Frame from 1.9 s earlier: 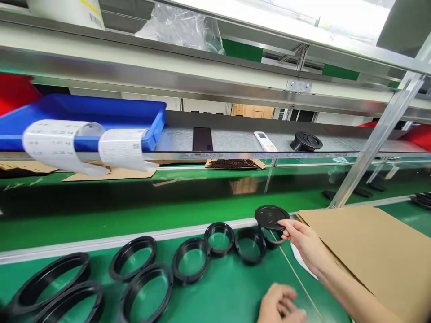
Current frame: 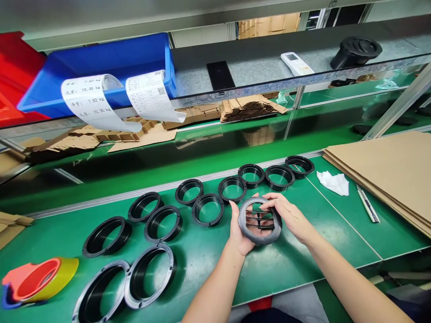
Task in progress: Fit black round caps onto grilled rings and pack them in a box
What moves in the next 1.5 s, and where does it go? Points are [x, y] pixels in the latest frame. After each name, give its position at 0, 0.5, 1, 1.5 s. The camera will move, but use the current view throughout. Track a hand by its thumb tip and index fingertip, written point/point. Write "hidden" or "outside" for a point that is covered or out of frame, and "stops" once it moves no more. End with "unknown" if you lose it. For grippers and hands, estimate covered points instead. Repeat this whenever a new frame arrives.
black round louvered vent cap: [260, 221] [256, 220] [263, 222] [294, 162]
left hand: [232, 200]/[257, 196] [238, 203]/[258, 202] [245, 203]/[264, 204] [251, 204]/[266, 207]
right hand: [275, 202]/[262, 209] [260, 236]/[255, 214] [265, 249]/[255, 203] [287, 162]/[297, 150]

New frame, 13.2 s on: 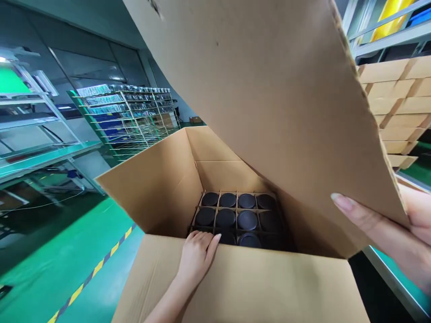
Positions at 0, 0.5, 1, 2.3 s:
left hand: [217, 237]/[213, 249] [214, 247]/[217, 241] [213, 251]/[216, 245] [256, 288]/[250, 251]

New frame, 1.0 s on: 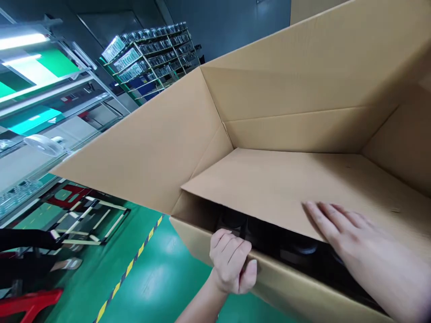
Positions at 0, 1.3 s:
left hand: [248, 259]/[252, 249] outside/[312, 274]

